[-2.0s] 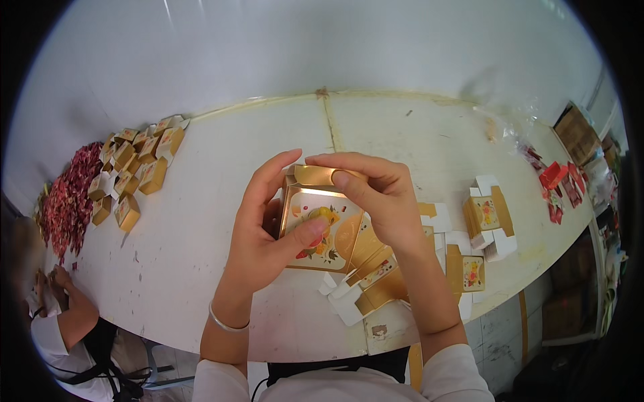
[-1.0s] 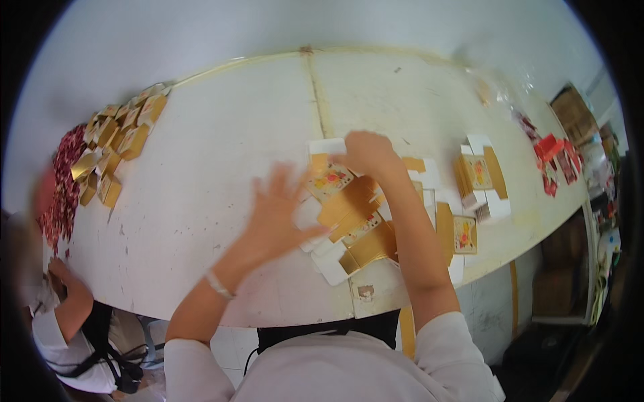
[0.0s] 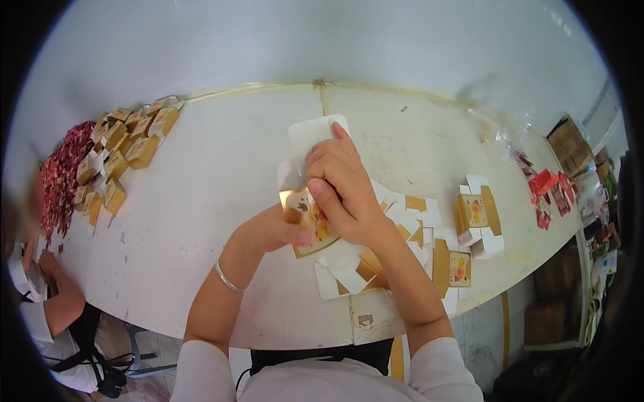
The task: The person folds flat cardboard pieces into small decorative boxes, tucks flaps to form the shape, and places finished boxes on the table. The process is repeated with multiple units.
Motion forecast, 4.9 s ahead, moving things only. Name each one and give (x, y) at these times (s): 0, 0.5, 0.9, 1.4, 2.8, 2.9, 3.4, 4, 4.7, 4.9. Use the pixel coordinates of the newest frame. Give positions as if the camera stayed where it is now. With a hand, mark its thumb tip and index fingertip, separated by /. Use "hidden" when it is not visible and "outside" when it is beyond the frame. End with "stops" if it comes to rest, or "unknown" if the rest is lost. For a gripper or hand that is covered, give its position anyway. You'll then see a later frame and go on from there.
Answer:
gold floral cardboard box: (310, 209) (316, 189) (313, 196) (307, 194) hidden hidden hidden hidden hidden hidden
gold floral cardboard box: (368, 259) (368, 259) (368, 259) (368, 259) (338, 215) (342, 212) (347, 205) (312, 204) (314, 193) (299, 187)
left hand: (307, 236)/(332, 196) (319, 192)/(294, 143) (306, 187)/(295, 165) (303, 185)/(272, 125) (308, 234)/(290, 187) (345, 250)/(328, 206) (343, 222)/(317, 177) (310, 204)/(306, 155) (309, 182)/(300, 159) (295, 173)/(279, 149)
right hand: (313, 181)/(316, 186) (351, 135)/(324, 130) (343, 160)/(323, 146) (320, 166)/(310, 150) (332, 190)/(352, 188) (334, 194)/(351, 190) (339, 168)/(354, 172) (364, 162)/(370, 131) (342, 166)/(331, 143) (334, 161)/(318, 145)

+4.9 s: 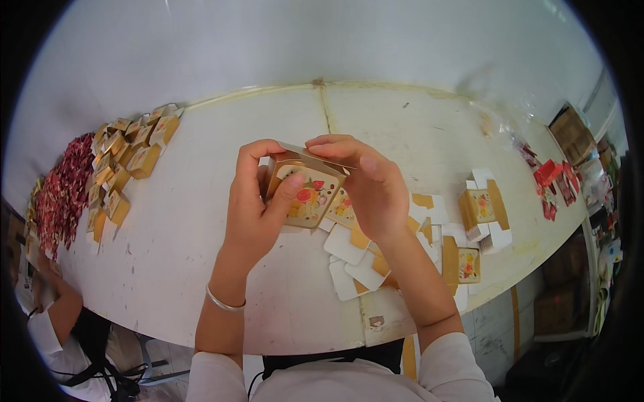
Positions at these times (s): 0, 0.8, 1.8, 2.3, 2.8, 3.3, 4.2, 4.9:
gold floral cardboard box: (305, 191) (308, 195) (93, 204) stops
gold floral cardboard box: (349, 216) (349, 216) (349, 216) (345, 205) (308, 212) (313, 190) (302, 203) (322, 217)
left hand: (300, 178)/(282, 153) (307, 185)/(290, 135) (296, 227)/(272, 179) (361, 240)/(345, 196) (345, 230)/(330, 165) (332, 207)/(288, 149) (317, 198)/(288, 154) (323, 213)/(302, 147)
right hand: (339, 163)/(322, 148) (330, 169)/(313, 154) (354, 173)/(369, 172) (349, 170)/(365, 174) (366, 172)/(368, 162) (351, 158)/(327, 134) (345, 172)/(317, 171) (334, 179)/(318, 168)

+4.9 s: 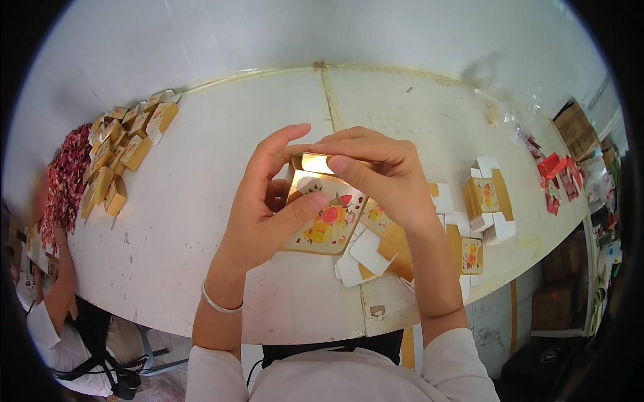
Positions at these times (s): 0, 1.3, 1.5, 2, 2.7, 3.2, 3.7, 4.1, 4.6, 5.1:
gold floral cardboard box: (386, 231) (389, 216) (388, 206) (342, 235) (316, 199) (309, 198) (316, 206) (298, 199) (135, 132) hidden
left hand: (322, 198)/(301, 129) (378, 281)/(383, 237) (390, 274)/(387, 231) (342, 266)/(368, 182) (311, 192)/(304, 163) (313, 193)/(267, 131) (318, 199)/(287, 125) (298, 179)/(280, 128) (159, 128)/(127, 123) (373, 303)/(381, 259)
right hand: (334, 162)/(318, 150) (374, 185)/(395, 186) (380, 173)/(396, 180) (328, 223)/(360, 221) (344, 156)/(322, 135) (335, 167)/(308, 153) (330, 162)/(312, 146) (317, 173)/(301, 142) (350, 135)/(352, 125) (391, 202)/(412, 206)

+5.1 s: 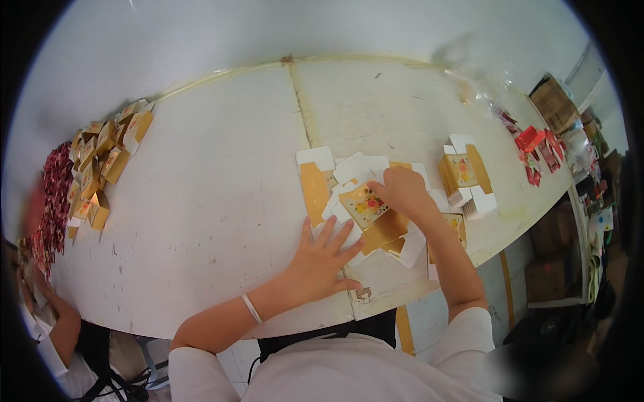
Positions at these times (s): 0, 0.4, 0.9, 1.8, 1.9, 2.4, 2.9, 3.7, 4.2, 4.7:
gold floral cardboard box: (371, 213) (353, 188) (286, 200) (257, 178) (256, 176) (265, 179) (253, 176) hidden hidden hidden
gold floral cardboard box: hidden hidden hidden (341, 224) (341, 224) (341, 224) (341, 224) (362, 216) (342, 166) (313, 173)
left hand: (358, 286)/(360, 242) (355, 230)/(333, 170) (313, 213)/(319, 159) (255, 153)/(242, 136) (259, 155)/(234, 126) (270, 165)/(241, 112) (243, 155)/(240, 131) (347, 275)/(353, 231) (334, 168)/(308, 125) (311, 184)/(300, 143)
right hand: (365, 185)/(387, 188) (346, 158)/(367, 154) (316, 166)/(329, 162) (293, 142)/(264, 123) (288, 137)/(260, 126) (286, 138)/(267, 126) (277, 153)/(265, 147) (367, 192)/(388, 199) (340, 147)/(356, 145) (362, 114)/(347, 84)

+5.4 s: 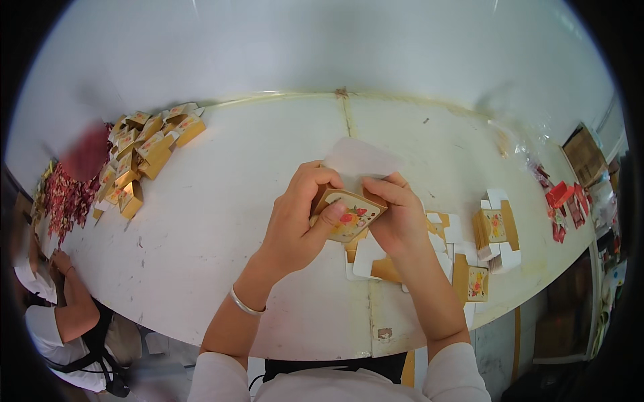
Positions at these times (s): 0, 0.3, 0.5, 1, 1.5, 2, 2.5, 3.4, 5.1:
gold floral cardboard box: (347, 213) (342, 204) (344, 208) (342, 212) (220, 157) hidden hidden hidden hidden
gold floral cardboard box: hidden hidden hidden hidden hidden (413, 239) (353, 172) (349, 196) (335, 218)
left hand: (341, 202)/(335, 187) (335, 198)/(313, 157) (343, 205)/(319, 149) (342, 203)/(331, 157) (210, 151)/(193, 137) (373, 311)/(378, 270) (355, 207)/(347, 184) (351, 212)/(314, 148) (347, 211)/(328, 155)
right hand: (370, 185)/(359, 161) (385, 179)/(355, 173) (372, 182)/(350, 174) (364, 194)/(344, 176) (374, 164)/(371, 142) (399, 252)/(408, 225) (368, 172)/(391, 144) (370, 175)/(389, 157) (358, 182)/(344, 166)

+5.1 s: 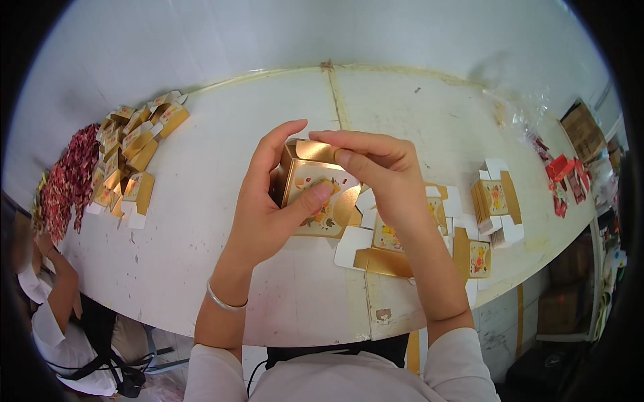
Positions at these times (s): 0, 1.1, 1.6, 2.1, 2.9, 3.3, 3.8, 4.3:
gold floral cardboard box: (387, 246) (396, 244) (366, 166) (320, 160) (333, 187) (323, 191) (331, 195) (310, 191)
left hand: (330, 185)/(306, 125) (367, 295)/(372, 249) (364, 185)/(330, 134) (324, 176)/(310, 131) (331, 187)/(312, 148) (320, 175)/(290, 119) (333, 187)/(311, 124) (303, 159)/(297, 140)
right hand: (341, 152)/(323, 136) (383, 228)/(398, 218) (402, 118)/(396, 124) (325, 155)/(339, 151) (354, 134)/(334, 122) (355, 151)/(330, 141) (341, 148)/(329, 137) (330, 152)/(317, 141)

